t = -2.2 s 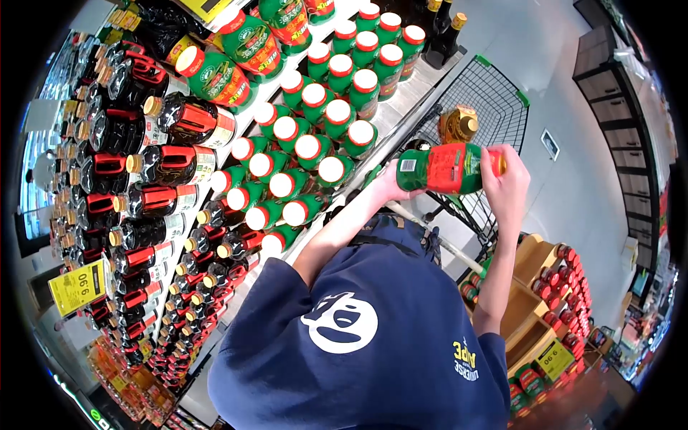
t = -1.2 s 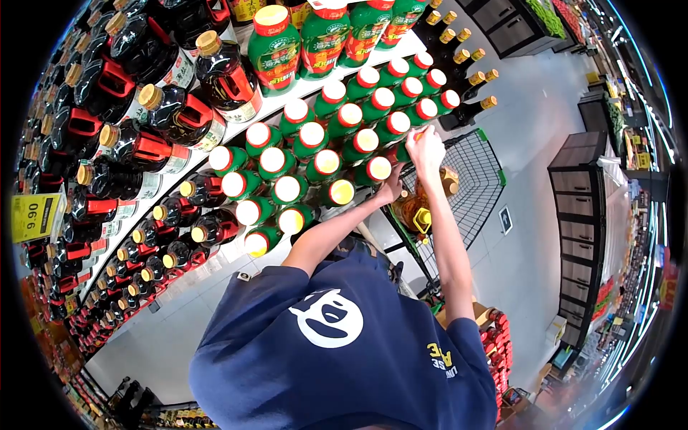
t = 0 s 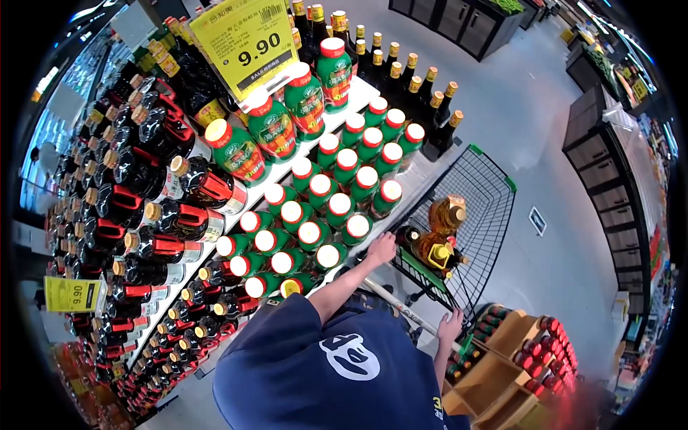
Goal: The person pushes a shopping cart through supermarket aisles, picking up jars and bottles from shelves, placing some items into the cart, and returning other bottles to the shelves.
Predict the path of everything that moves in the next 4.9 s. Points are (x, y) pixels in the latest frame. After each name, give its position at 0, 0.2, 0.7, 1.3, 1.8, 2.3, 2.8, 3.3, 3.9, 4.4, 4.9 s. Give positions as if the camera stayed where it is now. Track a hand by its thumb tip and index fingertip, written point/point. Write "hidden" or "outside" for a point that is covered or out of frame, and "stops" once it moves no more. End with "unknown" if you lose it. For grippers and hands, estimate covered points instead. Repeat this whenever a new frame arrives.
wire shopping cart with green trim: (451, 231) (454, 235) (474, 236) (498, 225) (496, 193) (496, 177) (499, 167) (510, 156) (517, 140) (511, 125) (492, 105)
left hand: (393, 245)/(393, 239) (392, 248)/(391, 242) (404, 245)/(401, 241) (428, 233)/(424, 230) (442, 201)/(438, 198) (453, 192)/(446, 186) (465, 187)/(459, 184) (484, 184)/(477, 181) (495, 171)/(489, 170) (493, 157)/(487, 157) (490, 139)/(485, 136)
right hand: (446, 313)/(453, 308) (443, 306)/(446, 306) (451, 303)/(456, 301) (469, 283)/(475, 286) (484, 256)/(488, 258) (496, 235)/(501, 237) (510, 224)/(513, 224) (527, 210)/(528, 211) (536, 189)/(537, 190) (532, 170)/(532, 172) (523, 145)/(524, 144)

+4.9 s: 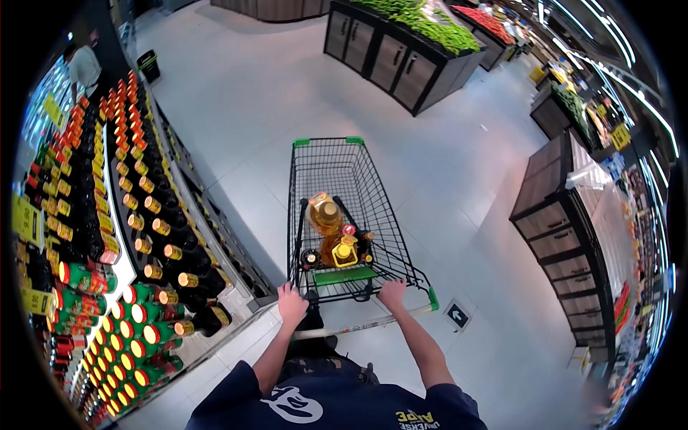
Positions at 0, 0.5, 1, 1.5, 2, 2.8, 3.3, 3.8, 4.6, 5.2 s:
wire shopping cart with green trim: (342, 226) (314, 199) (301, 190) (298, 183) (298, 167) (293, 149) (280, 144) (265, 140) (254, 127) (251, 109)
left hand: (302, 299)/(298, 292) (292, 270)/(293, 266) (279, 257)/(280, 255) (279, 251)/(280, 248) (275, 235)/(277, 233) (267, 213)/(270, 213) (259, 202)/(260, 202) (249, 194)/(250, 197) (240, 179)/(241, 180) (234, 155)/(236, 157)
right hand: (382, 292)/(385, 289) (372, 260)/(378, 254) (361, 245)/(366, 239) (358, 227)/(361, 224) (352, 214)/(355, 210) (337, 188)/(339, 185) (326, 176)/(329, 171) (317, 166)/(319, 163) (305, 151)/(307, 148) (296, 130)/(298, 129)

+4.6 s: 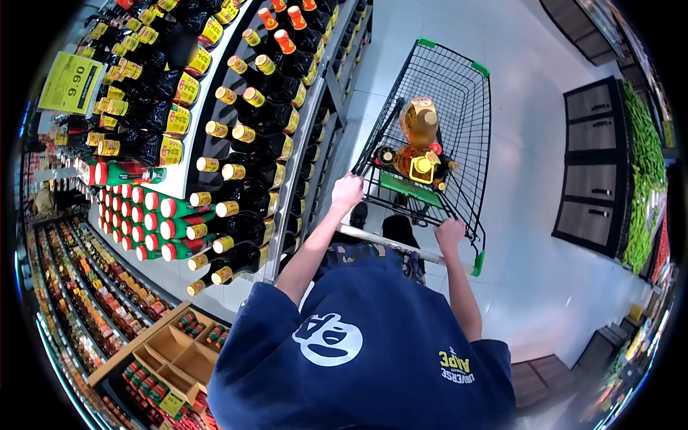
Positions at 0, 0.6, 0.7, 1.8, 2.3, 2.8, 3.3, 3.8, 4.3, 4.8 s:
wire shopping cart with green trim: (430, 142) (471, 98) (478, 89) (491, 67) (500, 55) (500, 37) (476, 2) outside outside (471, 5)
dark soy sauce bottle with red-orange cap: (439, 183) (439, 183) (439, 183) (439, 183) (439, 183) (439, 183) (439, 183) (439, 183) (439, 183) (452, 94)
left hand: (358, 185)/(359, 186) (377, 156)/(378, 160) (384, 146)/(384, 150) (410, 108)/(407, 109) (412, 94)/(410, 94) (411, 75)/(410, 76) (406, 49)/(405, 50) (403, 25)/(402, 27) (409, 11)/(410, 13) (415, 9)/(416, 10)
right hand: (439, 226)/(444, 226) (459, 196)/(462, 196) (464, 185)/(468, 185) (485, 145)/(488, 144) (486, 134)/(488, 134) (485, 117)/(486, 119) (475, 92)/(479, 92) (467, 67)/(473, 71) (473, 42)/(475, 49) (465, 58)/(472, 65)

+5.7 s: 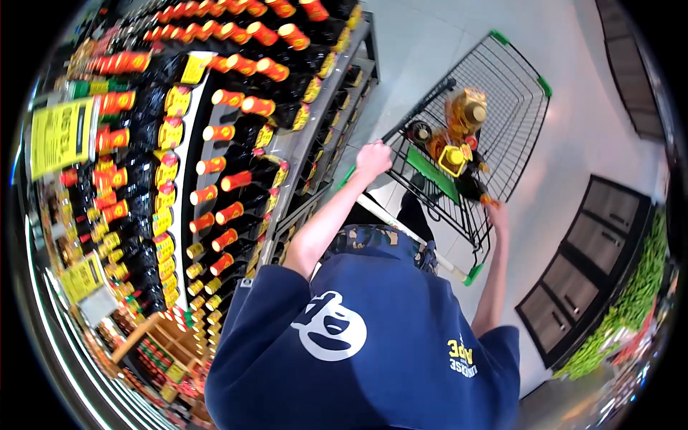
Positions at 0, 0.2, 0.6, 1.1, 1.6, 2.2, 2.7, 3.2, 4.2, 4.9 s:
wire shopping cart with green trim: (464, 145) (462, 145) (446, 148) stops
dark soy sauce bottle with red-orange cap: (473, 189) (479, 207) (418, 235) (344, 238) (288, 227) (282, 225) (288, 187) (286, 181) (257, 145) (269, 141)
left hand: (385, 157)/(384, 156) (384, 160)/(385, 160) (405, 181)/(411, 180) (320, 199)/(349, 209) (287, 219)/(323, 233) (282, 209)/(310, 217) (290, 206)/(317, 197) (287, 197)/(312, 185) (278, 151)/(288, 145) (287, 148)/(298, 141)
right hand: (485, 202)/(485, 204) (498, 225)/(497, 222) (453, 276)/(456, 249) (344, 288)/(319, 255) (193, 193)/(208, 181) (185, 172)/(212, 191) (210, 151)/(224, 156) (212, 160)/(223, 162) (208, 157)/(216, 160) (227, 149)/(236, 151)

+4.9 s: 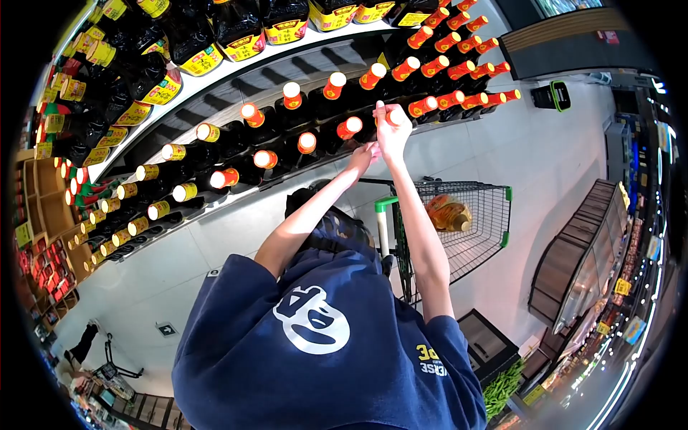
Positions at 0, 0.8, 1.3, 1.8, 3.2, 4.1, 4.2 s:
wire shopping cart with green trim: (451, 231) (451, 231) (460, 242) (457, 246) (410, 301) (388, 333) (387, 337)
dark soy sauce bottle with red-orange cap: (376, 125) (406, 110) hidden hidden hidden hidden hidden
left hand: (375, 142)/(380, 143) (403, 187)/(404, 185) (419, 211)/(416, 201) (419, 217)/(413, 211) (342, 329)/(339, 326) (332, 375)/(329, 375) (332, 380)/(328, 380)
right hand: (378, 102)/(379, 111) (430, 233)/(437, 227) (422, 303)/(423, 307) (418, 302)/(424, 304) (408, 344)/(407, 343) (414, 355)/(414, 354) (414, 357)/(414, 356)

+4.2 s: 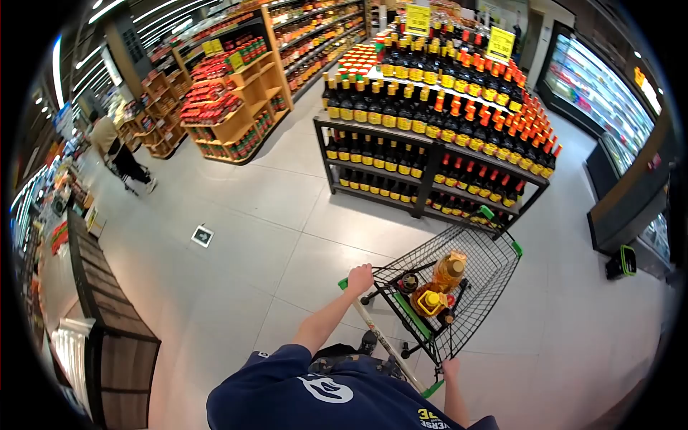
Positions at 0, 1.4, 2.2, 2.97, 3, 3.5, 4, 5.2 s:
wire shopping cart with green trim: (443, 290) (397, 302) (386, 268) (345, 230) (343, 229) (332, 210) (325, 199) (315, 174)
left hand: (371, 273)/(368, 270) (333, 355)/(327, 355) (343, 331)/(332, 334) (321, 286)/(317, 283) (320, 284)/(316, 281) (313, 265)/(308, 261) (308, 253)/(303, 249) (299, 226)/(295, 226)
right hand: (446, 359)/(446, 361) (453, 351)/(455, 351) (451, 292)/(453, 292) (424, 244)/(426, 242) (423, 242)/(425, 240) (406, 217)/(408, 215) (397, 203)/(399, 202) (378, 176)/(380, 176)

